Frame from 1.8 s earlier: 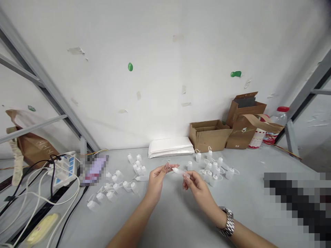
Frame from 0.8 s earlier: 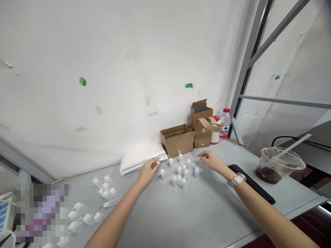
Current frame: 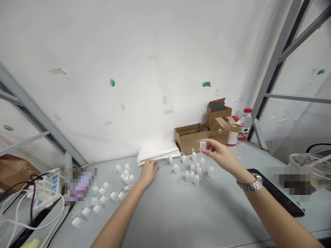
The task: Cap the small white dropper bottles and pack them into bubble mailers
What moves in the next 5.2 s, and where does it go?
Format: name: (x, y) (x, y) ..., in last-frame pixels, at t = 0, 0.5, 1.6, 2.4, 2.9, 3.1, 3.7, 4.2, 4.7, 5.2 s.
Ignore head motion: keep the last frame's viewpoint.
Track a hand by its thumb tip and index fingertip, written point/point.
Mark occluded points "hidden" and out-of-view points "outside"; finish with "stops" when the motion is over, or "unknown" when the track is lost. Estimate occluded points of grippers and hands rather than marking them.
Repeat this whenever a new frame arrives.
small white dropper bottle: (203, 145) (164, 178) (163, 178) (159, 181) (162, 179) stops
left hand: (158, 167)/(158, 164) (153, 167)/(154, 166) (155, 171)/(154, 169) (157, 173)/(160, 174) (159, 174)/(163, 172) (158, 173)/(165, 174) (158, 173)/(165, 173) (159, 173)/(165, 172) (158, 171)/(163, 172) (159, 173)/(163, 171)
right hand: (201, 149)/(200, 144) (162, 177)/(164, 174) (163, 182)/(165, 182) (162, 180)/(160, 190) (163, 179)/(164, 187) (163, 178)/(161, 188) (163, 179)/(162, 188) (164, 179)/(165, 185) (160, 179)/(160, 182) (163, 178)/(162, 187)

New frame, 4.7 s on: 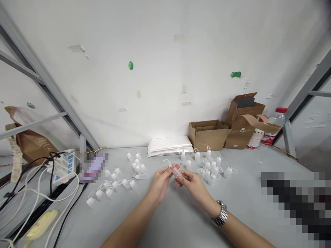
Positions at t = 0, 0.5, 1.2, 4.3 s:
right hand: (176, 174)/(174, 177) (179, 173)/(177, 183) (182, 172)/(178, 181) (201, 149)/(198, 150)

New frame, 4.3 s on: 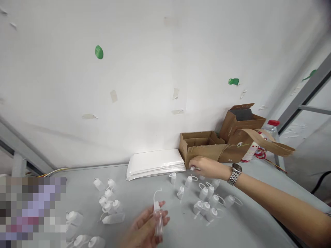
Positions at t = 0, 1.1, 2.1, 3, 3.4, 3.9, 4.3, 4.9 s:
small white dropper bottle: (192, 169) (171, 208) (171, 213) (171, 214) (168, 204) (165, 213) (161, 216) (161, 215)
right hand: (195, 168)/(191, 170) (174, 220)/(170, 214) (176, 221)/(173, 219) (178, 220)/(177, 222) (176, 218)/(174, 214) (168, 237)/(163, 231) (161, 239)/(166, 235) (162, 235)/(166, 236)

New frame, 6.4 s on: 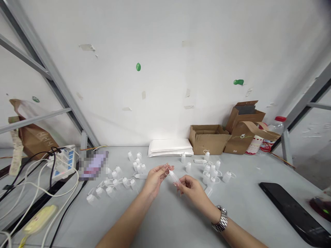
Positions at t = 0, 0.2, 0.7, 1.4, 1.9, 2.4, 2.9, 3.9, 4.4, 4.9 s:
small white dropper bottle: hidden hidden (206, 200) (234, 178) (228, 164) stops
small white dropper bottle: (174, 177) (174, 177) (171, 167) (175, 162) stops
small white dropper bottle: hidden hidden hidden (212, 183) (212, 183) (212, 183) (213, 183) (213, 182) (195, 177) (194, 180)
white bubble mailer: (170, 145) (170, 145) (170, 145) (170, 145) (172, 145) (171, 146) (195, 177) (182, 220) (181, 228) (173, 226)
left hand: (168, 166)/(169, 166) (169, 166)/(171, 167) (170, 158)/(171, 158) (178, 157)/(178, 153) (167, 148)/(168, 144) (164, 149)/(167, 144) (185, 166)/(197, 158) (179, 186)/(180, 184) (185, 198)/(186, 190) (183, 190)/(187, 191)
right hand: (175, 182)/(178, 187) (175, 182)/(179, 188) (208, 199)/(194, 186) (234, 182)/(229, 174) (227, 165)/(225, 159) (250, 161)/(254, 149) (207, 185)/(203, 181) (210, 181)/(215, 178) (197, 178)/(197, 178) (194, 178)/(193, 171)

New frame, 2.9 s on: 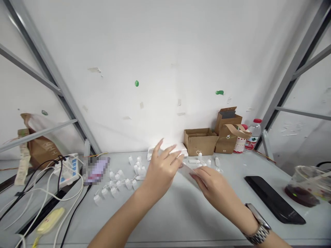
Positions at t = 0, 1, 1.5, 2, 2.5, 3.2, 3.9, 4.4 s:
small white dropper bottle: (204, 178) (204, 178) (187, 172) (187, 176) (183, 173) hidden hidden hidden
small white dropper bottle: (184, 167) (184, 167) (184, 167) (184, 167) (184, 167) (183, 167) (177, 172) hidden
white bubble mailer: (185, 170) (179, 212) (177, 217) (170, 216) (175, 215) (177, 210) stops
left hand: (176, 161)/(185, 154) (175, 182)/(176, 182) (180, 191)/(181, 186) (178, 184)/(182, 187) (170, 176)/(178, 182) (173, 178)/(174, 178) (178, 187)/(179, 183) (175, 182)/(176, 180)
right hand: (194, 176)/(192, 174) (202, 177)/(206, 175) (188, 173)/(189, 173) (187, 174)/(187, 169) (182, 172)/(183, 171) (182, 160)/(182, 161) (175, 165)/(176, 166) (172, 167)/(173, 173)

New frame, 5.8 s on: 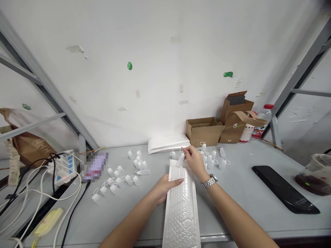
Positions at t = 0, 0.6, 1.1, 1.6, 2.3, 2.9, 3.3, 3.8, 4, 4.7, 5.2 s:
small white dropper bottle: (204, 167) (204, 167) (204, 167) (204, 167) (204, 167) (204, 167) (204, 167) (204, 167) (204, 167) (205, 166) (188, 162)
white bubble mailer: (182, 207) (185, 209) (183, 210) (182, 209) (171, 211) (170, 213) (165, 209) (161, 207) stops
white bubble mailer: (168, 143) (168, 143) (168, 143) (168, 143) (168, 143) (168, 143) (166, 142) (172, 118) (191, 182) (189, 206) (183, 204)
left hand: (183, 180)/(185, 178) (181, 178)/(184, 174) (179, 176)/(181, 172) (179, 176)/(180, 171) (173, 169)/(175, 169) (168, 165)/(169, 169) (167, 169)/(164, 157) (173, 172)/(168, 163) (161, 162)/(171, 160) (179, 175)/(180, 172) (181, 177)/(182, 173)
right hand: (183, 149)/(183, 153) (172, 159)/(176, 166) (170, 160)/(175, 169) (169, 162)/(174, 170) (179, 159)/(175, 161) (178, 148)/(175, 147) (179, 143)/(178, 142) (190, 133)/(187, 137) (205, 183)/(217, 197) (204, 164)/(203, 163) (193, 152)/(192, 156)

